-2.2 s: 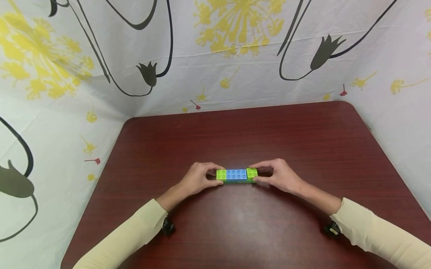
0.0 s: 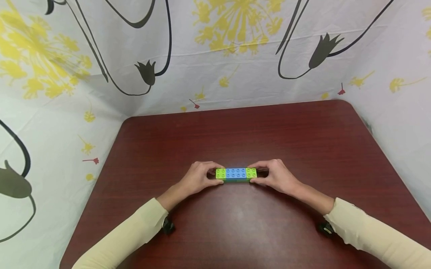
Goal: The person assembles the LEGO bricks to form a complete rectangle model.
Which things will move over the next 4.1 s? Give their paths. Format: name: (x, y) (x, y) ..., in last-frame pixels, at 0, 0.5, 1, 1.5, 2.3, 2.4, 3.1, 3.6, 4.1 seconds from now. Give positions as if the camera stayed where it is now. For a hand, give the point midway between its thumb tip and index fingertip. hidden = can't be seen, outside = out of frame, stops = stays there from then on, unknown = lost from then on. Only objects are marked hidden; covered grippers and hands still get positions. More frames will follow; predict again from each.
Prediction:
green and blue LEGO brick assembly: (236, 175) (236, 175) (236, 176) (235, 176) (235, 173) (235, 171) (233, 162) stops
left hand: (228, 176) (228, 177) (228, 177) (225, 177) (223, 172) (223, 169) (221, 159) stops
right hand: (253, 175) (252, 176) (251, 175) (256, 173) (256, 171) (256, 168) (254, 157) stops

